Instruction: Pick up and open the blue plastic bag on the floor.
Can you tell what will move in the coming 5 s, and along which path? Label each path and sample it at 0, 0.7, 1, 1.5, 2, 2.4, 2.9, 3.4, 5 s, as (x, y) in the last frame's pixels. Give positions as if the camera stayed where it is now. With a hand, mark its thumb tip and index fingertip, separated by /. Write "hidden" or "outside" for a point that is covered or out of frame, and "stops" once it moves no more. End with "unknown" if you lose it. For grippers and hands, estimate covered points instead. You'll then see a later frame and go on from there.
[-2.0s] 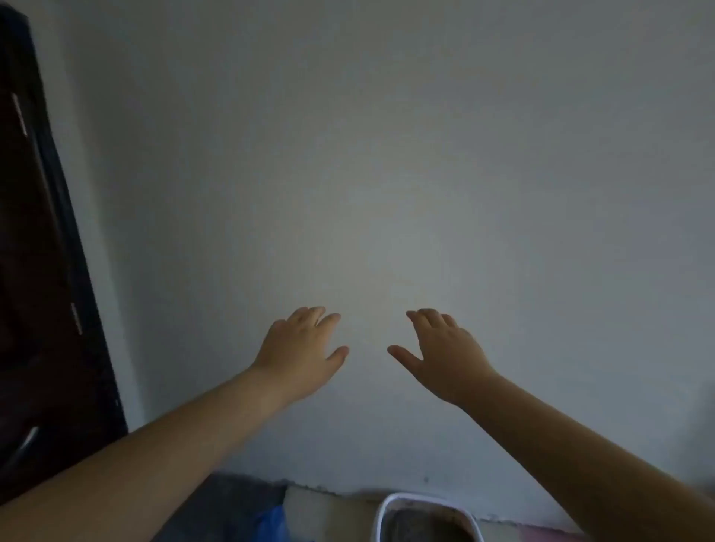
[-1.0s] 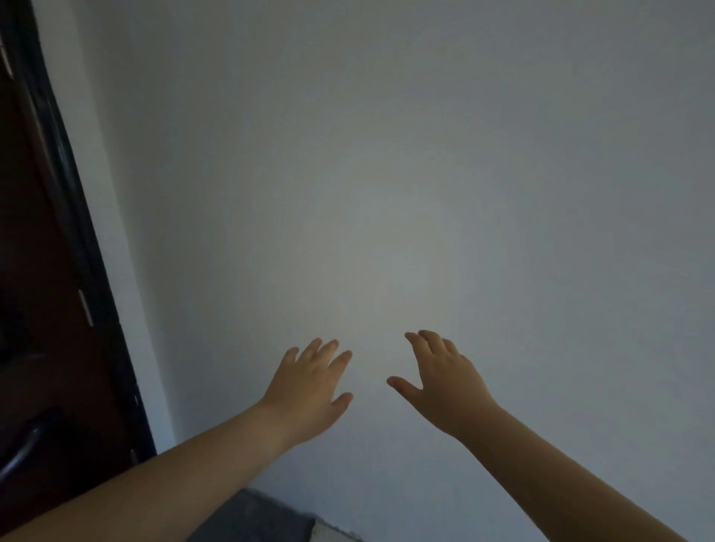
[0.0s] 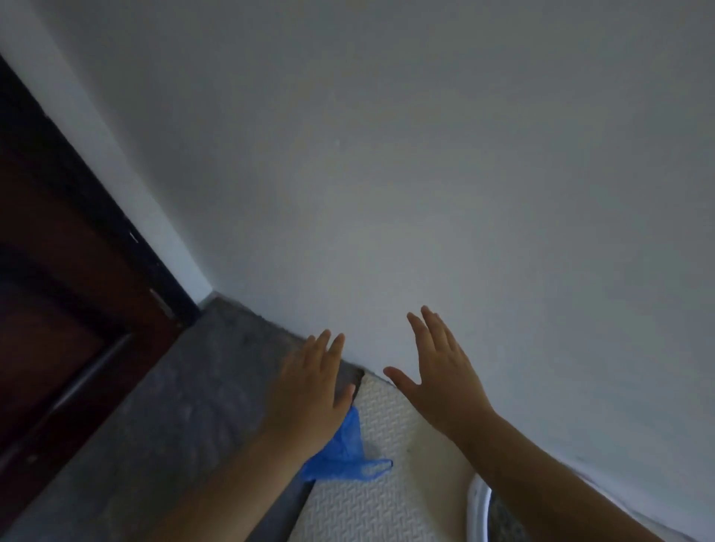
blue plastic bag: (342, 453) (342, 453) (342, 453) (347, 465) (346, 466) (357, 466) (385, 475) (393, 487) (392, 504)
left hand: (356, 378)/(340, 329) (341, 463)/(333, 439) (345, 453)/(344, 432) (343, 452)/(342, 431) (344, 454)/(339, 433) (344, 455)/(340, 440) (366, 463)/(361, 453) (401, 452)/(398, 440) (387, 465)/(405, 453)
right hand: (383, 360)/(413, 304) (359, 459)/(371, 430) (353, 450)/(361, 426) (358, 452)/(356, 431) (361, 450)/(355, 437) (387, 445)/(383, 433) (422, 458)/(420, 450) (412, 467)/(408, 462) (406, 485)/(401, 468)

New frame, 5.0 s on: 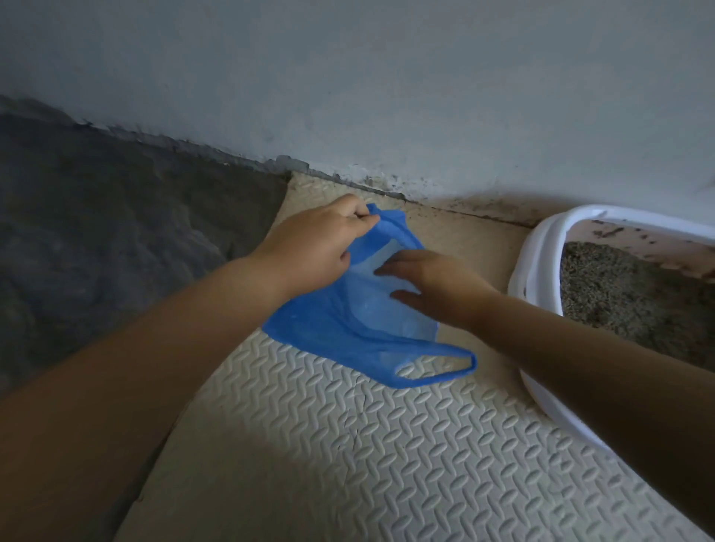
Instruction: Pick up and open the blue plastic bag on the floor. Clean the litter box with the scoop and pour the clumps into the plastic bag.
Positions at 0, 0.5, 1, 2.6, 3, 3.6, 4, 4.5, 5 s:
blue plastic bag: (355, 302) (373, 285) (386, 289) (395, 295) (394, 284) (423, 295) (433, 308) (434, 275) (434, 275)
left hand: (338, 245)/(376, 215) (312, 244)/(358, 200) (322, 272)/(371, 215) (332, 301)/(379, 217) (341, 287)/(379, 206) (419, 271)/(431, 201) (469, 277)/(480, 209) (637, 374)/(605, 302) (620, 382)/(581, 292)
right hand: (389, 291)/(374, 265) (381, 332)/(367, 277) (377, 328)/(379, 257) (375, 328)/(367, 267) (381, 310)/(375, 257) (447, 368)/(435, 340) (543, 336)/(533, 312) outside outside

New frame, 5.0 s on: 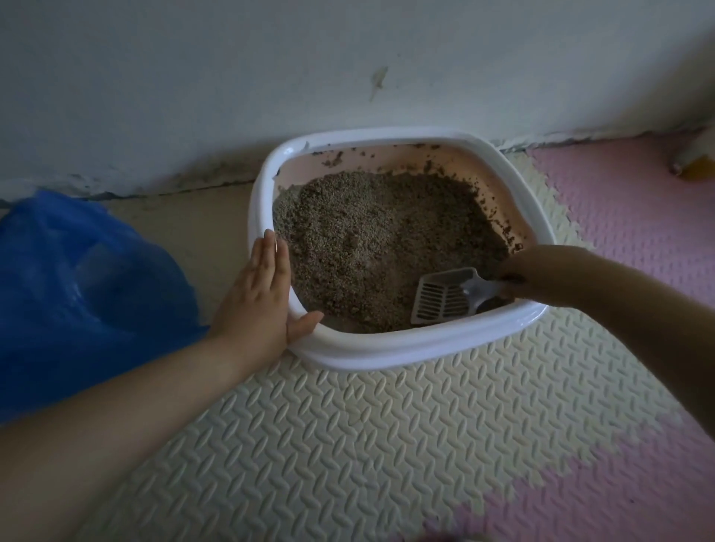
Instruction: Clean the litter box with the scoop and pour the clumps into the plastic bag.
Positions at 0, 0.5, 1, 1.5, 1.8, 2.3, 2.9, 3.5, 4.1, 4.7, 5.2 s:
gray slotted litter scoop: (461, 294) (423, 303) (326, 265) (337, 223) (363, 210) (362, 210) (414, 279) (358, 239) (344, 205) (380, 217) (373, 217)
left hand: (322, 313)/(283, 236) (320, 321)/(263, 230) stops
right hand: (492, 284)/(504, 288) (454, 304)/(469, 317) (354, 270)/(367, 286) (360, 241)/(367, 247) (396, 241)/(398, 236) (397, 242)/(396, 240) (445, 284)/(459, 300) (395, 255)/(394, 266) (359, 228)/(366, 235) (404, 253)/(406, 263) (403, 251)/(406, 258)

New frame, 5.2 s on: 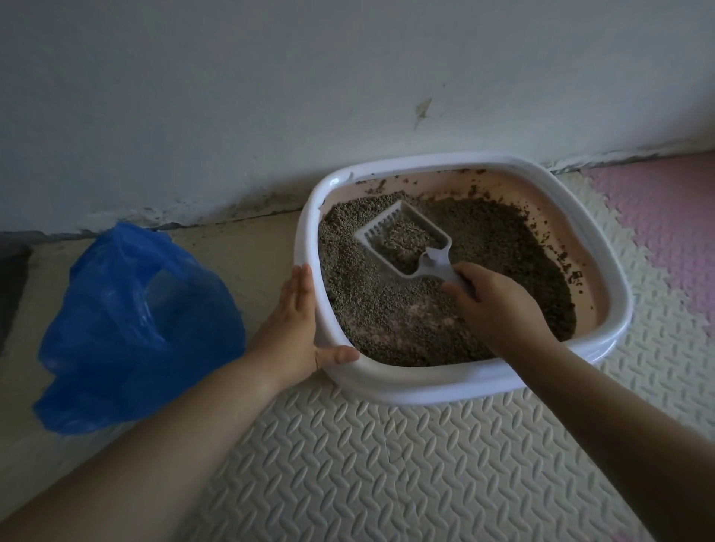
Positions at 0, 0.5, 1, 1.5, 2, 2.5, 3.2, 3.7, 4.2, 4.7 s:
gray slotted litter scoop: (418, 249) (413, 251) (400, 260) (361, 241) (373, 229) (441, 229) (438, 252) (425, 259) (423, 268) (393, 263)
left hand: (363, 353)/(307, 261) (365, 354)/(306, 261) (363, 354)/(305, 261) (361, 351)/(306, 261) (361, 352)/(307, 260) (365, 353)/(306, 261) (365, 352)/(307, 261) (364, 353)/(307, 261) (364, 353)/(309, 261) (324, 327)/(304, 256)
right hand: (447, 281)/(451, 288) (447, 281)/(446, 283) (427, 289)/(428, 301) (382, 257)/(379, 263) (394, 252)/(396, 260) (465, 262)/(463, 250) (467, 286)/(465, 268) (456, 291)/(454, 280) (449, 305)/(450, 298) (430, 295)/(425, 287)

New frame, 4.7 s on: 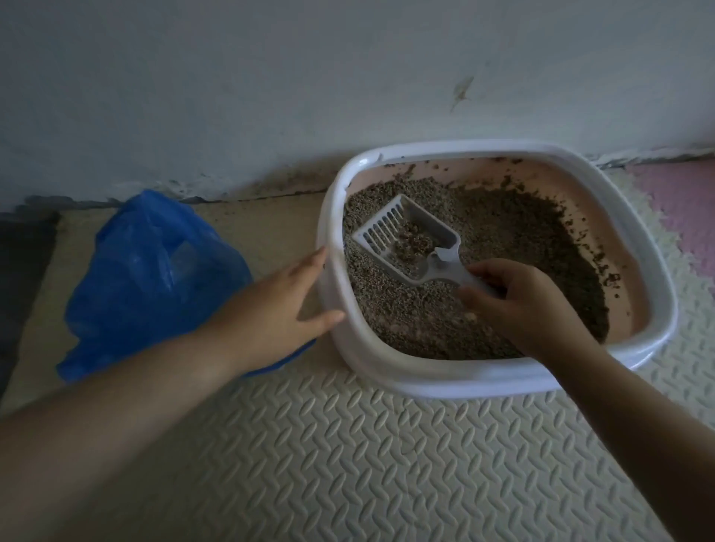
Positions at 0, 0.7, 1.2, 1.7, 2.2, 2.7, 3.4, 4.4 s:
blue plastic bag: (154, 282) (165, 320) (161, 315) (165, 322) (167, 334) (152, 291) stops
gray slotted litter scoop: (422, 250) (242, 283) (175, 279) (171, 280) (220, 291) (432, 261) (402, 304) (402, 227)
left hand: (348, 311)/(331, 236) (159, 277)/(147, 257) (111, 306)/(118, 273) (111, 313)/(120, 272) (125, 307)/(135, 261) (307, 289)/(303, 236) (377, 330)/(340, 241) (376, 328)/(338, 241)
right hand: (460, 286)/(454, 278) (283, 289)/(282, 280) (234, 290)/(187, 271) (218, 291)/(199, 269) (294, 285)/(267, 292) (468, 294)/(463, 271) (431, 314)/(432, 327) (425, 257)/(417, 245)

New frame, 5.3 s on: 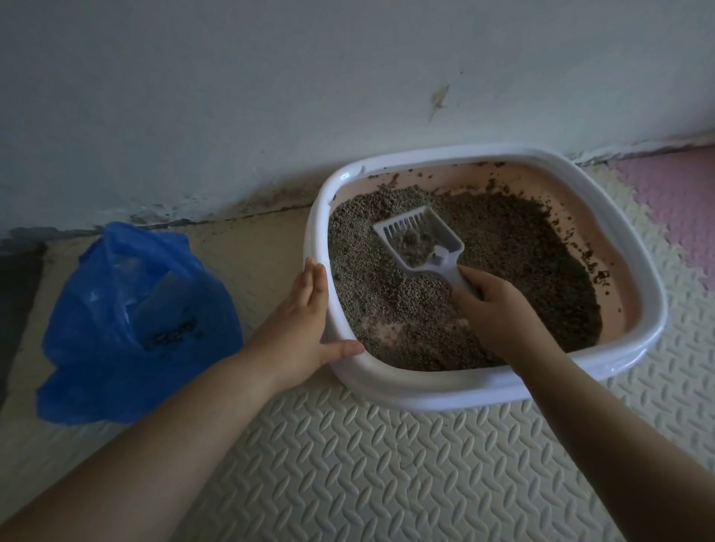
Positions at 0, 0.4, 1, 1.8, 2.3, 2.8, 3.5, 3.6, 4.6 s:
gray slotted litter scoop: (428, 249) (420, 261) (400, 232) (423, 218) (420, 232) (384, 257) (380, 236) (384, 228) (427, 211)
right hand: (455, 287)/(442, 277) (449, 268)/(446, 276) (415, 254)/(418, 244) (443, 263)/(439, 248) (450, 272)/(446, 253) (406, 259)/(416, 274) (395, 254)/(388, 257) (400, 251)/(394, 250) (444, 257)/(443, 234)

